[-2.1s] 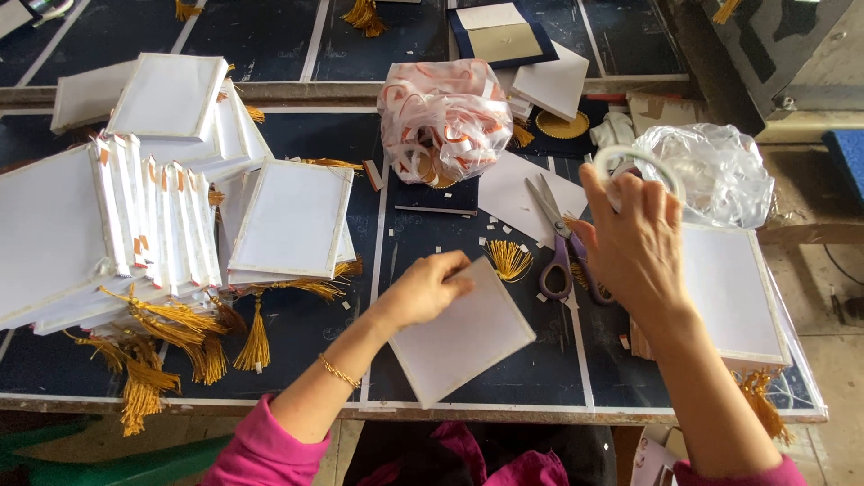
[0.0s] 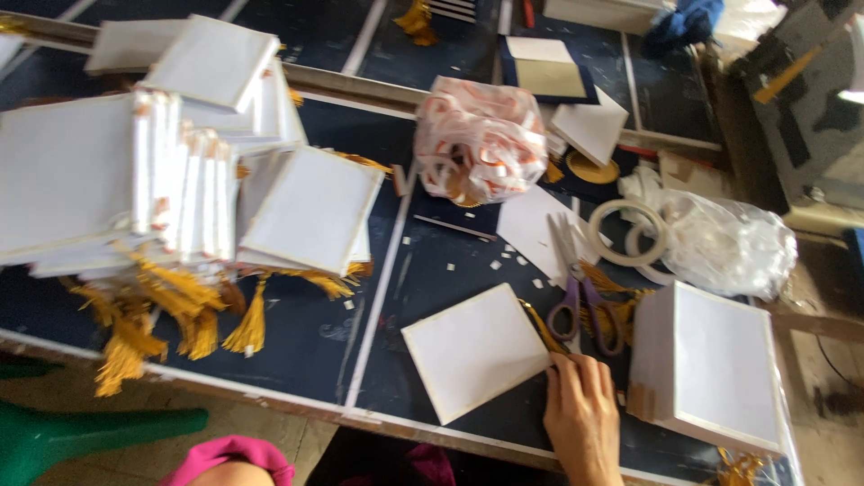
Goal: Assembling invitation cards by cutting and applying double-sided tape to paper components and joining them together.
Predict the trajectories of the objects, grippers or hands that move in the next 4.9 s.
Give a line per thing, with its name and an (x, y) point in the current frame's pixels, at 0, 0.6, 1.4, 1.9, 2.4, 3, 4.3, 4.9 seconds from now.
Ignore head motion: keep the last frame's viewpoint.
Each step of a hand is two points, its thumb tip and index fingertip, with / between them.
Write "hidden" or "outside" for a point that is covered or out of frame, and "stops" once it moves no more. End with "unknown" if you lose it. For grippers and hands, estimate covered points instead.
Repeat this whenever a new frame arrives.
purple-handled scissors: (576, 281) (576, 281) (573, 279) (594, 265) (533, 286) (533, 280) (532, 282) (532, 287)
short orange and white ribbon strip: (400, 180) (400, 180) hidden hidden (505, 221) (517, 235) (511, 240) (513, 245)
left hand: (250, 457)/(270, 472) (433, 207)/(446, 201) (410, 194)/(407, 187) (407, 198)/(408, 186) (499, 232)/(512, 225) (517, 239)/(517, 238) (508, 247)/(504, 255) (516, 248)/(507, 262)
right hand: (553, 368)/(553, 356) (581, 366)/(574, 347) (567, 312)/(585, 303) (585, 293)/(601, 268) (525, 333)/(530, 297) (525, 332)/(531, 292) (517, 332)/(534, 294) (515, 337)/(530, 301)

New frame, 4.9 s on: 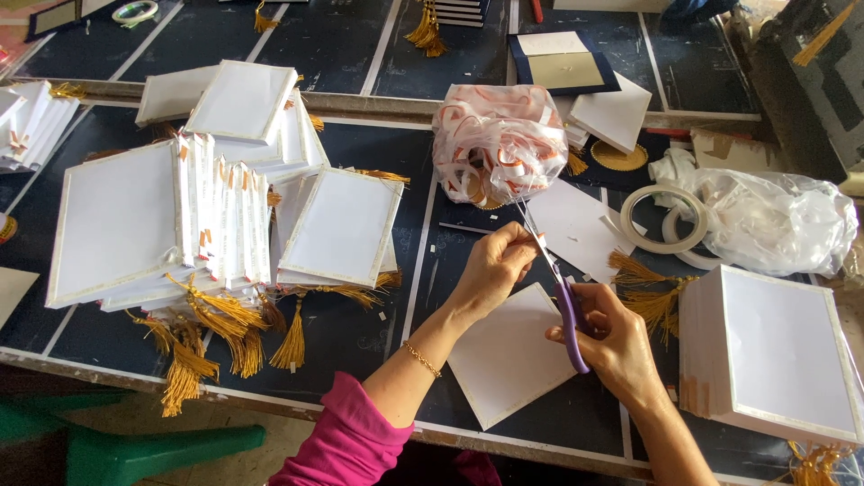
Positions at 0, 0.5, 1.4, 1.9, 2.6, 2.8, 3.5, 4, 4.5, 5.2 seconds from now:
purple-handled scissors: (560, 282) (567, 289) (562, 300) (568, 298) (565, 302) (563, 306) (565, 306) (558, 302) (563, 300) (613, 283)
short orange and white ribbon strip: (535, 242) (544, 252) (543, 257) (553, 263) (546, 263) (544, 263) (540, 262) (530, 247) (535, 249) (490, 259)
left hand: (540, 243)/(532, 259) (542, 253)/(540, 269) (537, 261)/(540, 271) (546, 266)/(548, 278) (541, 264)/(542, 275) (538, 264)/(537, 275) (540, 264)/(533, 272) (529, 252)/(530, 264) (535, 255)/(535, 264) (497, 255)/(511, 254)
right hand: (548, 334)/(561, 296) (559, 335)/(563, 303) (547, 351)/(564, 332) (552, 344)/(567, 317) (546, 349)/(566, 334) (541, 354)/(569, 345) (546, 345)/(562, 347) (550, 339)/(547, 334) (547, 335)/(556, 345) (609, 336)/(639, 316)

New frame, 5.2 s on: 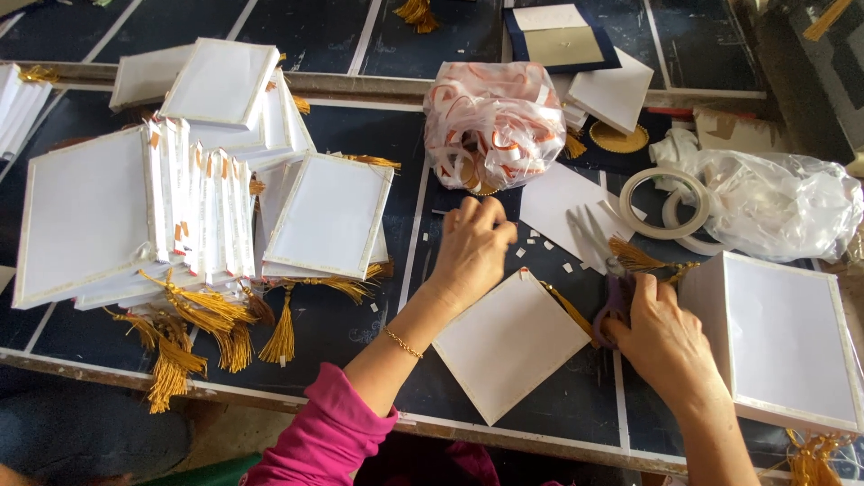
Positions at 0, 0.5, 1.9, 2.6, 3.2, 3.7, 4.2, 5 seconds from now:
white card booklet with gold tassel: (510, 346) (510, 346) (510, 346) (510, 346) (497, 321) (484, 317) (460, 336) (466, 343)
short orange and white ribbon strip: (487, 247) (462, 253) stops
left hand: (493, 242)/(508, 241) (556, 260)/(555, 259) (567, 282)/(571, 289) (537, 390)/(545, 371) (536, 330)/(548, 310) (448, 263)/(482, 258) (512, 347)/(519, 315) (493, 343)/(512, 303)
right hand: (608, 324)/(638, 304) (576, 287)/(572, 276) (587, 287)/(582, 284) (551, 383)/(549, 388) (624, 377)/(623, 381) (593, 348)/(582, 365) (564, 328)/(552, 334) (545, 308)/(559, 327)

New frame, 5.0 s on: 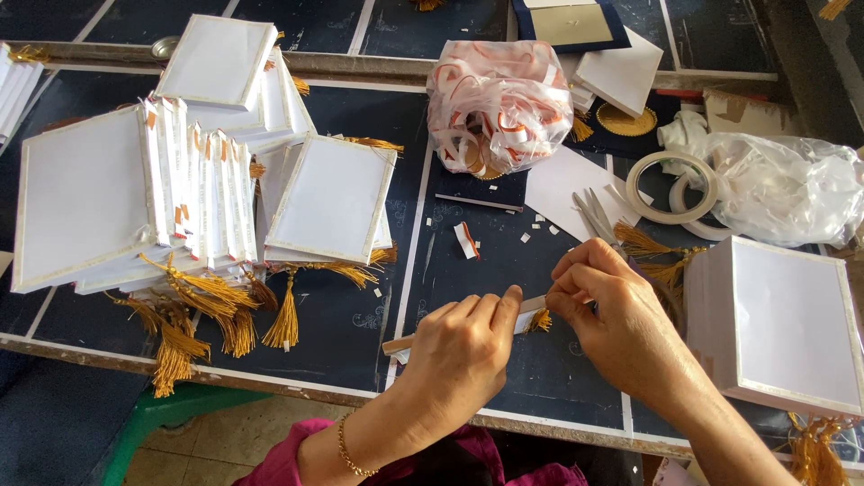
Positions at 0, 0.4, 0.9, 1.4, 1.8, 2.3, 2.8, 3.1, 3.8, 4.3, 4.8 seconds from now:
white card booklet with gold tassel: (470, 328) (470, 331) (473, 332) (476, 336) (475, 307) (569, 227) stops
purple-handled scissors: (607, 238) (607, 238) (607, 238) (607, 238) (607, 238) (624, 265) (661, 304) (577, 347) (573, 347) (571, 350) (565, 352)
short orange and white ribbon strip: (467, 240) (467, 240) (467, 240) (467, 240) (467, 240) (472, 241) (478, 242) (486, 245) (554, 299) (551, 299) (546, 306)
left hand: (497, 329)/(516, 289) (502, 329)/(517, 291) (510, 317)/(536, 303) (514, 321)/(543, 310) (462, 294)/(515, 264) (502, 188)/(512, 153) (456, 245)/(460, 239) (482, 251)/(477, 243) (550, 308)/(555, 302) (543, 305)/(563, 306) (536, 312)/(547, 323)
right hand: (550, 293)/(563, 312) (556, 295)/(558, 307) (556, 301)/(562, 304) (560, 299)/(567, 310) (592, 277)/(621, 280) (626, 308)/(645, 289) (647, 370)/(659, 321) (587, 394)/(558, 358) (540, 409)/(567, 348) (538, 423)/(572, 360) (535, 427)/(569, 368)

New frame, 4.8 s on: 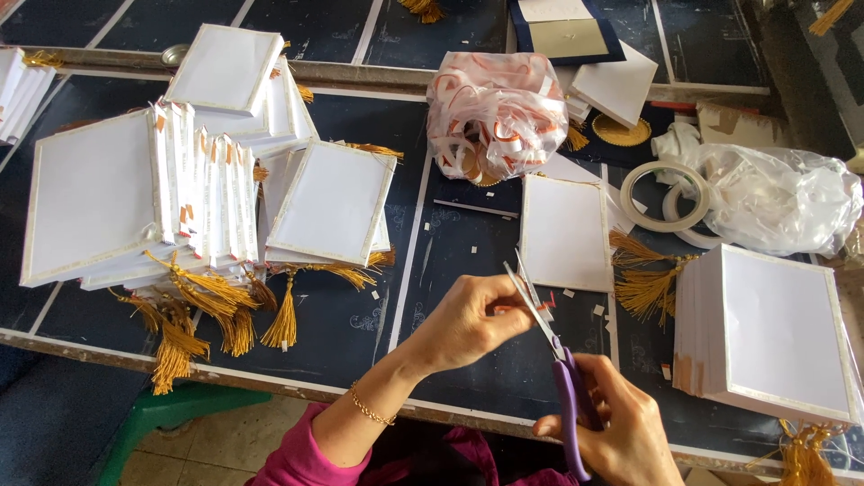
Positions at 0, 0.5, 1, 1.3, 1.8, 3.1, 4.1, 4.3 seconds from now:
short orange and white ribbon strip: (541, 309) (543, 302) (540, 307) (537, 301) (534, 307) (527, 308) (529, 296) (529, 291)
left hand: (531, 316)/(541, 326) (540, 305)/(548, 309) (527, 309)/(546, 316) (526, 303)/(539, 311) (524, 310)/(533, 316) (524, 302)/(520, 307) (523, 293)/(524, 304) (528, 291)/(539, 284)
right hand: (530, 430)/(564, 372) (525, 410)/(567, 377) (519, 417)/(572, 389) (519, 413)/(565, 381) (516, 413)/(577, 400) (550, 401)/(540, 395) (543, 390)/(537, 385) (550, 382)/(545, 377)

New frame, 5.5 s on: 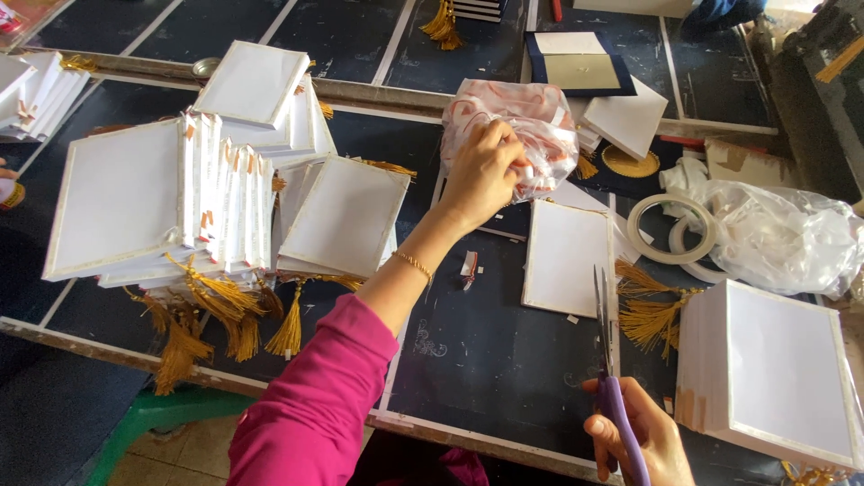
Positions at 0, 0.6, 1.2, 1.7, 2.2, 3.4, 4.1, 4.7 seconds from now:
purple-handled scissors: (607, 375) (597, 357) (564, 305) (585, 318) stops
plastic bag of orange and white ribbon: (512, 139) (506, 144) (497, 151) (500, 150) (494, 159) stops
long looped orange and white ribbon: hidden hidden hidden (488, 221) (481, 235) (493, 266) stops
left hand: (513, 166)/(519, 165) (451, 179)/(467, 183) (479, 206)/(497, 187) (469, 238)/(491, 183) (427, 217)/(446, 180) (478, 215)/(477, 212) (485, 223)/(485, 221) (466, 282)/(483, 274)
right hand: (582, 413)/(581, 394) (573, 400)/(584, 377) (566, 298)/(566, 259) (513, 231)/(490, 203) (516, 282)/(522, 266) (484, 375)/(489, 384) (469, 378)/(484, 399) (573, 372)/(609, 329)

